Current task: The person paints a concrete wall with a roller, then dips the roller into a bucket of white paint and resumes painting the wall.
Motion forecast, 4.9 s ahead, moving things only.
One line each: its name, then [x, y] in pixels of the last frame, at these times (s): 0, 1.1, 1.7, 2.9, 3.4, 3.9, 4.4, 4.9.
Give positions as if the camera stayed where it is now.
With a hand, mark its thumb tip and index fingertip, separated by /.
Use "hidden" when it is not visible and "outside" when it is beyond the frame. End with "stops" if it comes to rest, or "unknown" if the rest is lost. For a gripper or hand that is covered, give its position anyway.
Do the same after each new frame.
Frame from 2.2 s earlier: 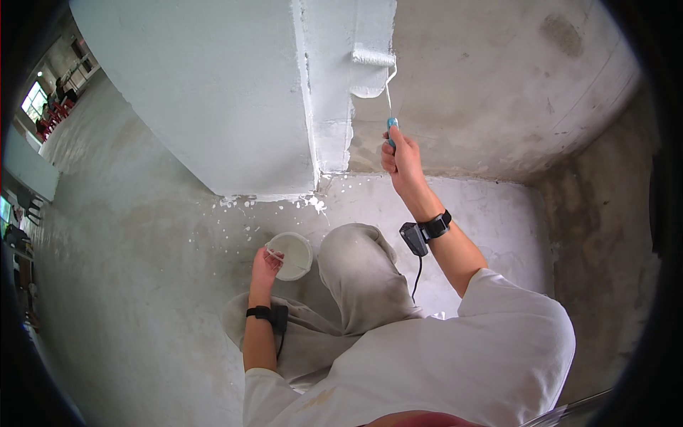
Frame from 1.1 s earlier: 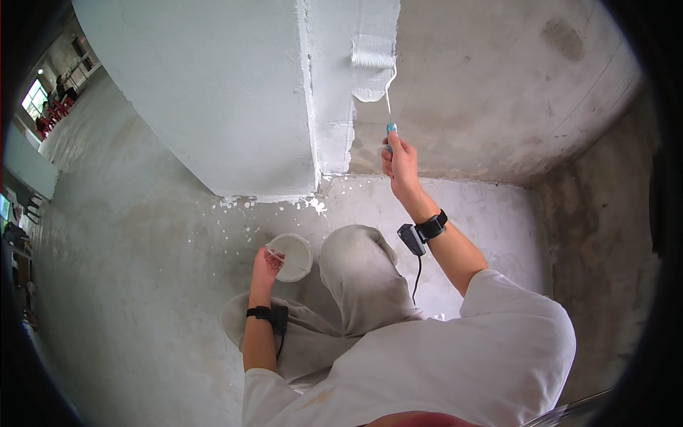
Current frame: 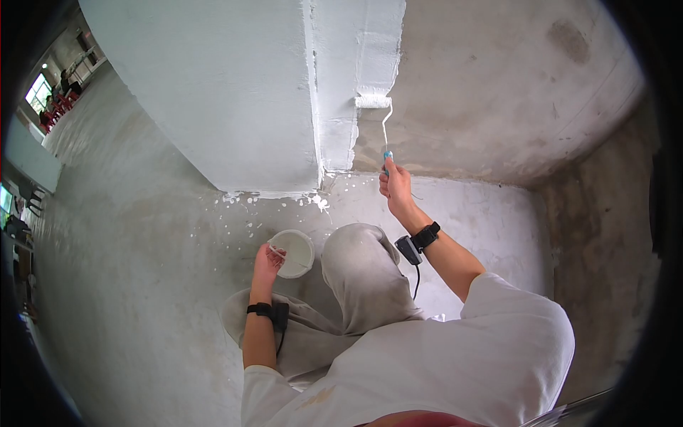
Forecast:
paint roller with blue handle: [384, 128] [392, 106] [386, 131] [385, 134] [381, 125] [372, 154] [391, 129] [387, 142]
right hand: [388, 158]/[384, 170] [394, 142]/[388, 154] [391, 159]/[387, 170] [389, 155]/[387, 166] [385, 150]/[384, 158] [373, 164]/[373, 170] [398, 148]/[394, 157] [392, 156]/[391, 165]

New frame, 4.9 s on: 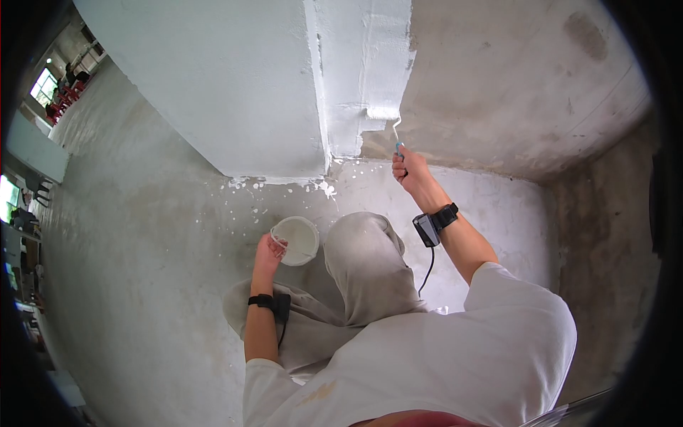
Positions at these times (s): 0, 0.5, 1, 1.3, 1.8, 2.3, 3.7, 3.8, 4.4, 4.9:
paint roller with blue handle: [395, 129] [382, 148] [382, 142] [374, 148] [372, 160] [381, 144] [392, 137] [389, 141] [378, 159] [374, 158]
right hand: [399, 144]/[398, 153] [385, 154]/[384, 161] [382, 149]/[383, 153] [374, 156]/[374, 156] [373, 168]/[374, 169] [385, 156]/[385, 161] [401, 146]/[400, 150] [395, 149]/[396, 154] [381, 164]/[382, 165] [375, 166]/[377, 166]

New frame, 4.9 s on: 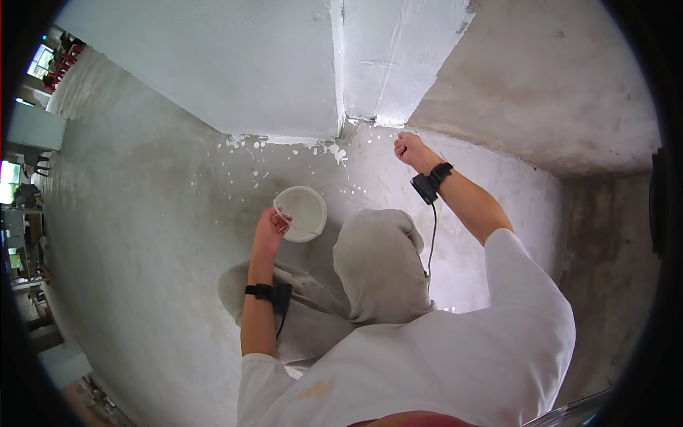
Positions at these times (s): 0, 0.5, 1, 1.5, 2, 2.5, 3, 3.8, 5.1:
paint roller with blue handle: [396, 127] [389, 124] [380, 127] [424, 176] [479, 159] [459, 153] [444, 182] [432, 193] [416, 196]
small white paint bucket: [300, 213] [301, 213] [302, 214] [300, 217] [336, 192] [383, 179] [392, 174] [396, 188] [396, 195]
left hand: [273, 209]/[282, 208] [272, 207]/[281, 209] [275, 211]/[283, 212] [277, 203]/[286, 209] [327, 168]/[331, 176] [386, 163]/[386, 167] [411, 173]/[405, 168] [419, 183]/[412, 180] [410, 197]/[405, 188]
right hand: [395, 136]/[398, 137] [386, 134]/[389, 135] [379, 134]/[382, 136] [431, 187]/[433, 196] [496, 188]/[495, 197] [488, 177]/[491, 186] [463, 192]/[475, 197] [454, 196]/[456, 201] [430, 198]/[433, 206]

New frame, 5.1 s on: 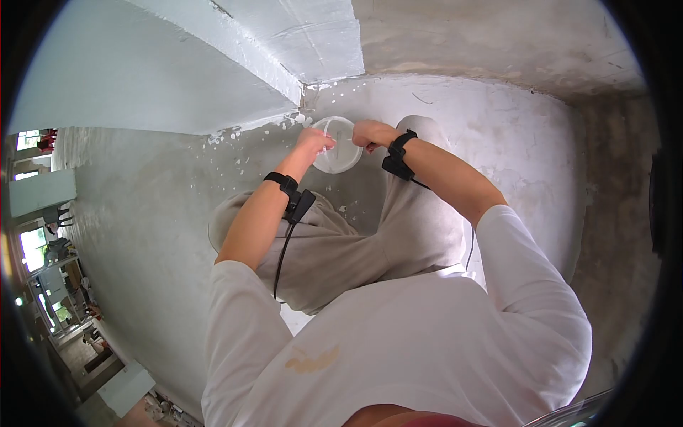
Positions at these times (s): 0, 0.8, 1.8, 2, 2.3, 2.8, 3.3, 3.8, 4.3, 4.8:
paint roller with blue handle: [344, 142] [344, 139] [343, 135] [342, 130] [341, 125] [347, 131] [340, 126] [344, 127] [342, 114] outside
left hand: [335, 144]/[330, 138] [323, 132]/[316, 132] [274, 47]/[274, 42] [258, 44]/[260, 44] [213, 55]/[216, 67] [208, 60]/[209, 71] [210, 61]/[212, 67] stops
right hand: [358, 141]/[363, 147] [368, 149]/[377, 154] [371, 140]/[385, 150] [369, 137]/[381, 146] [368, 135]/[374, 145] [369, 149]/[378, 146] [364, 136]/[378, 147] [367, 140]/[379, 146] [375, 131]/[386, 140] [383, 59]/[380, 72]

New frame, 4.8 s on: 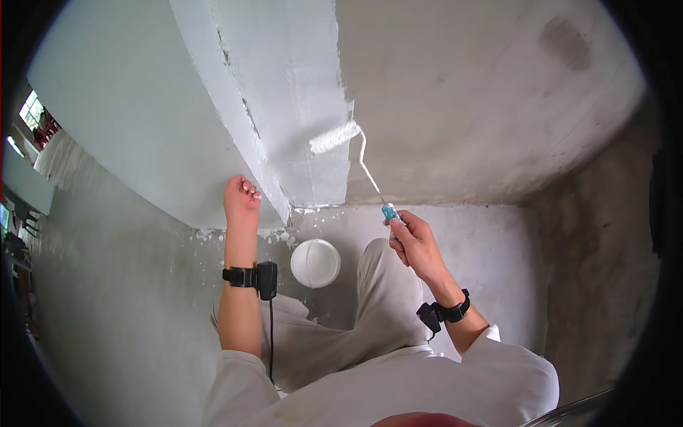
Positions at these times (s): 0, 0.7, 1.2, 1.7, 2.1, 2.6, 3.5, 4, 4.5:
paint roller with blue handle: [363, 163] [408, 7] [399, 13] [396, 28] [394, 41] [390, 43] [386, 64] [386, 84] [383, 25]
right hand: [393, 221]/[387, 228] [427, 73]/[407, 85] [407, 75]/[395, 85] [400, 90]/[387, 100] [396, 106]/[386, 119] [393, 110]/[383, 124] [390, 129]/[379, 140] [389, 146]/[380, 158] [389, 81]/[379, 97]

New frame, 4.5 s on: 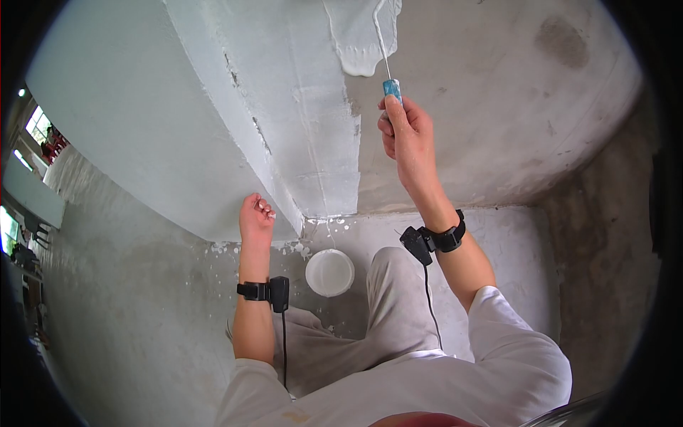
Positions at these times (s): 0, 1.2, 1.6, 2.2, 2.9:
paint roller with blue handle: [382, 45] [420, 49] [422, 68] [430, 77] [377, 8]
right hand: [391, 101]/[382, 116] [425, 113]/[414, 128] [428, 131]/[419, 148] [434, 138]/[425, 153] [398, 65]/[393, 88]

